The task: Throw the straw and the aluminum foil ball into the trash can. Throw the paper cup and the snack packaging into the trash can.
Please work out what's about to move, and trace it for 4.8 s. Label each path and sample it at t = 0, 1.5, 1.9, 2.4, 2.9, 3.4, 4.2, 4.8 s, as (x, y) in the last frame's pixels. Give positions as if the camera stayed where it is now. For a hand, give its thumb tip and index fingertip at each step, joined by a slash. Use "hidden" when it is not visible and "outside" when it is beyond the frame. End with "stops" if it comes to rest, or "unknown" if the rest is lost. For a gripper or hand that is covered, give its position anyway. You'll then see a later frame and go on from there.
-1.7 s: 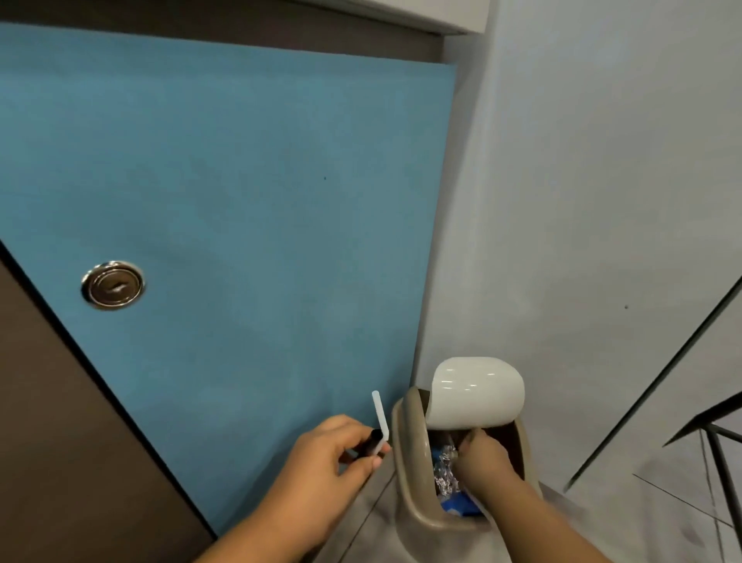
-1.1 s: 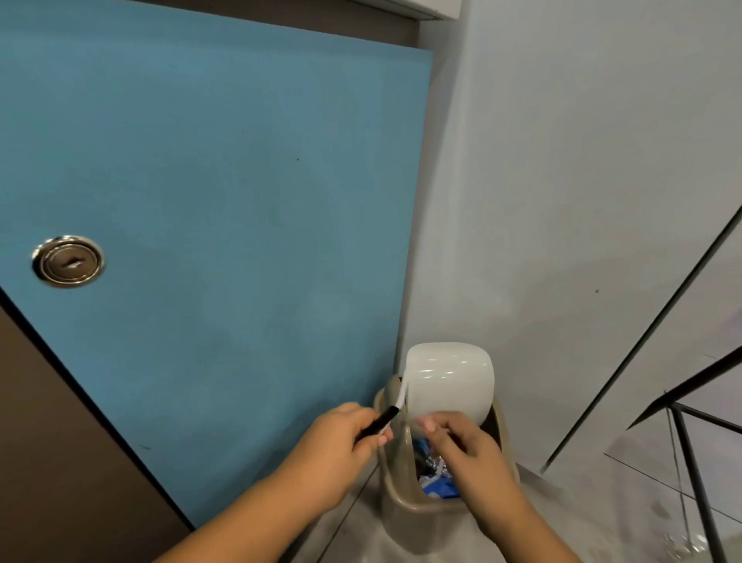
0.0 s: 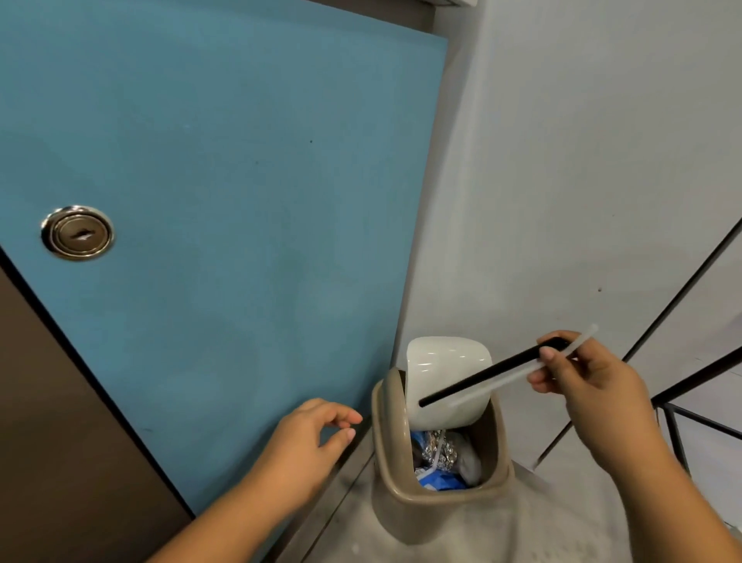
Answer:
left hand: (354, 431)/(363, 424) (356, 452)/(369, 447) (387, 462)/(403, 460) (457, 349)/(504, 329) unknown
right hand: (545, 349)/(539, 343) (450, 457)/(432, 448) (459, 439)/(447, 443) (541, 332)/(523, 332) unknown

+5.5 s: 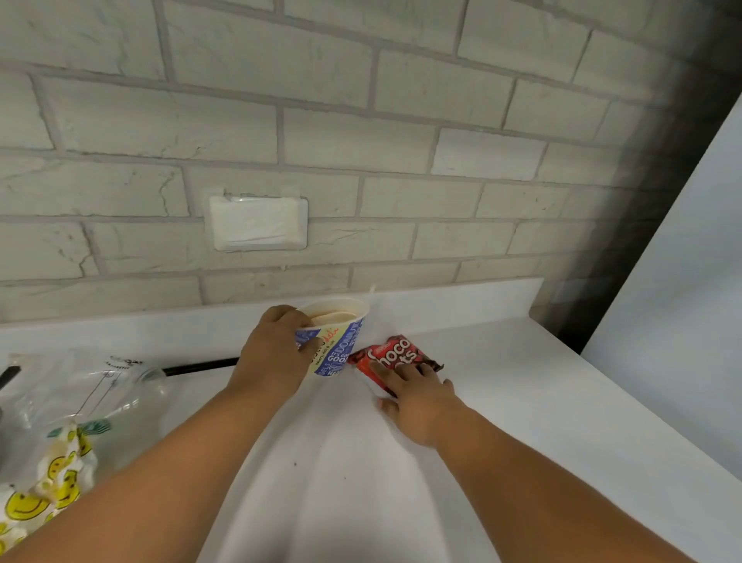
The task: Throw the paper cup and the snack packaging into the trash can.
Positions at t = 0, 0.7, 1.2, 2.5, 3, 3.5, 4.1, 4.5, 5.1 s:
Bistro deli paper cup: (330, 337) (361, 498) outside outside outside outside outside outside outside
red snack packet: (394, 359) (436, 429) (589, 546) hidden outside outside outside outside outside
left hand: (313, 337)/(308, 321) (337, 456)/(323, 429) (413, 557)/(402, 513) outside outside outside outside outside outside
right hand: (378, 397)/(375, 361) (448, 454)/(441, 437) outside outside outside outside outside outside outside

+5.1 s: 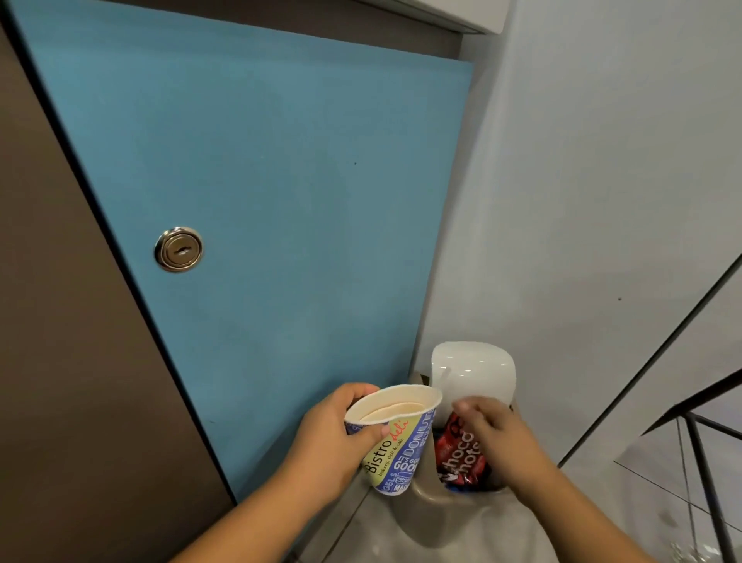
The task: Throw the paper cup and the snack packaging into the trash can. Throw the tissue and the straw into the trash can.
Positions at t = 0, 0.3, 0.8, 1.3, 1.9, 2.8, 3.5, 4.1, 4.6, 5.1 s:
Bistro deli paper cup: (394, 438) (448, 441) (489, 442) (457, 453) (455, 456) (466, 468) (475, 452) (475, 452) hidden hidden
left hand: (386, 429)/(383, 400) (443, 424)/(447, 391) (399, 434)/(407, 414) (373, 449)/(381, 434) (370, 453)/(379, 439) (379, 456)/(389, 443) (398, 445)/(409, 429) outside unknown
right hand: (458, 405)/(450, 407) (454, 428)/(454, 388) (505, 440)/(497, 412) (472, 484)/(469, 448) (466, 471)/(440, 435) (483, 453)/(461, 421) (484, 447)/(470, 446) (591, 172)/(538, 194) unknown

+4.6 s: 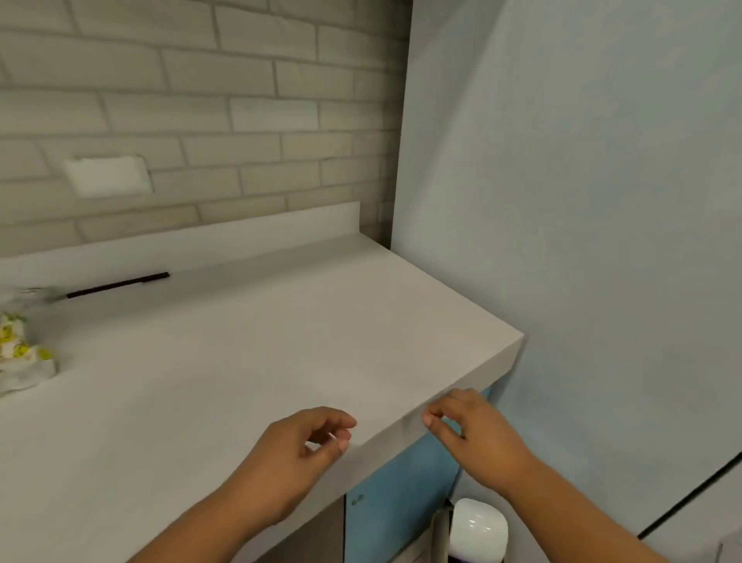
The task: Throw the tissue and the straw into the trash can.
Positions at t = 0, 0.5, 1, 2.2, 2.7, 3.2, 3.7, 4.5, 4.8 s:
smiley-print tissue: (21, 354) (21, 354) (21, 354) (55, 400) (78, 406) (75, 409) (185, 326) (199, 335) (200, 335)
wrapped black straw: hidden outside outside outside outside outside (30, 282) (142, 285) (150, 287)
black straw with thin white straw: (117, 284) (117, 284) (117, 284) (117, 284) (117, 284) (117, 284) (117, 284) (138, 289) (142, 292)
clear plastic cup: (26, 300) (26, 300) (26, 300) (26, 300) (26, 300) (26, 300) (26, 300) (26, 300) (0, 307)
left hand: (347, 434)/(358, 424) (159, 472)/(168, 452) outside outside outside outside (6, 297)/outside (108, 296)/(120, 290) (116, 299)/(131, 289)
right hand: (425, 415)/(417, 419) (262, 436)/(259, 398) (5, 471)/(47, 412) outside (54, 394)/(34, 397) (52, 395)/(30, 398) (171, 320)/(151, 313) (188, 325)/(180, 317) (190, 325)/(180, 317)

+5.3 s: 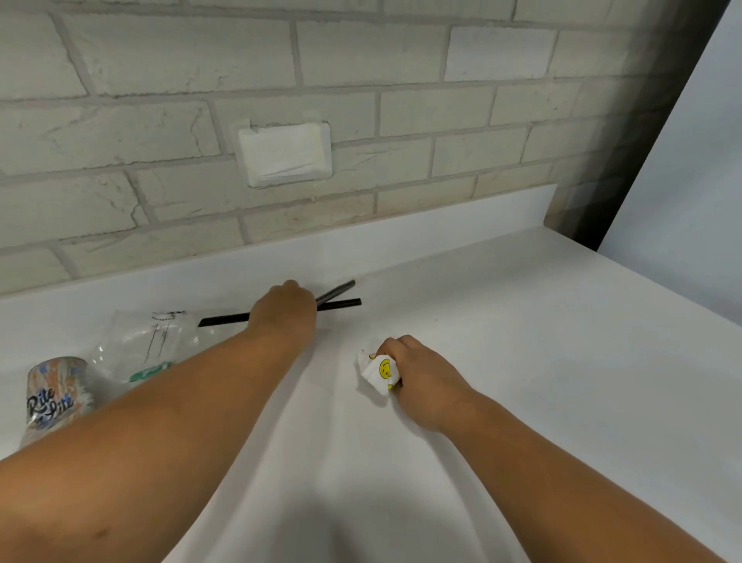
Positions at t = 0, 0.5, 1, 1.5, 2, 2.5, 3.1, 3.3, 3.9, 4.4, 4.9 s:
smiley-print tissue: (379, 370) (379, 370) (386, 376) (487, 479) outside outside outside outside outside outside outside
wrapped black straw: (325, 297) (340, 286) (251, 357) (177, 465) outside hidden outside outside outside outside outside
black straw with thin white straw: (319, 306) (333, 304) (273, 347) (225, 446) (478, 531) outside outside outside outside outside outside
clear plastic cup: (147, 346) (133, 352) (133, 352) (133, 352) (133, 352) hidden hidden hidden hidden hidden hidden
left hand: (290, 321)/(294, 309) (305, 322)/(311, 310) (278, 371)/(294, 373) (234, 471)/(265, 476) outside outside outside outside outside outside outside
right hand: (395, 374)/(379, 360) (394, 374)/(379, 361) (402, 386)/(381, 372) (505, 497)/(463, 471) outside outside outside outside outside outside outside

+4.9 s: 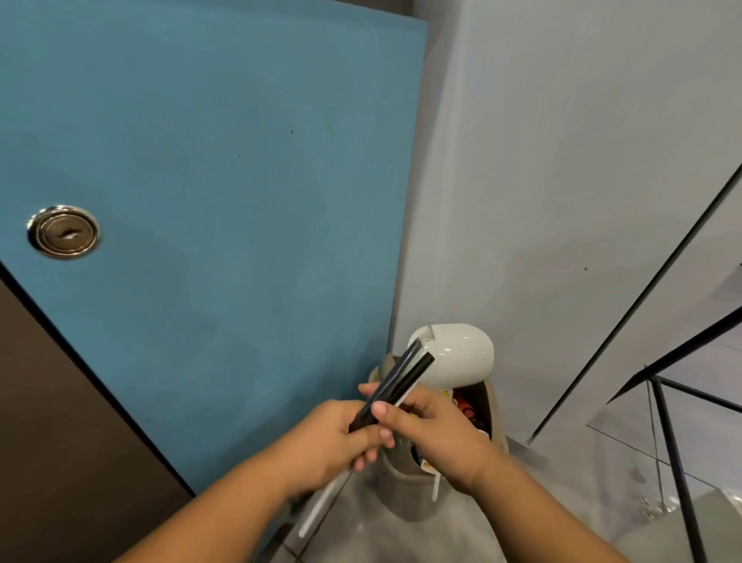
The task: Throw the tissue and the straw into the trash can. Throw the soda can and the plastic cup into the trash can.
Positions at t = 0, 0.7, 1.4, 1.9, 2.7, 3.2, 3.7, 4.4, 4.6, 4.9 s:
wrapped black straw: (386, 383) (494, 339) (440, 412) (444, 415) (419, 443) (415, 449) (425, 430) (425, 430) (425, 430) hidden
black straw with thin white straw: (400, 388) (510, 333) hidden hidden hidden (471, 412) hidden hidden hidden hidden
left hand: (389, 427)/(389, 441) (371, 415)/(375, 409) (336, 438)/(348, 419) (339, 443)/(351, 423) (345, 454)/(357, 432) (347, 451)/(359, 432) (358, 448)/(367, 442) outside unknown
right hand: (375, 400)/(362, 401) (493, 325)/(498, 337) (430, 415)/(433, 404) (430, 418)/(428, 405) (419, 460)/(407, 429) (424, 470)/(413, 455) (454, 414)/(441, 411) outside unknown

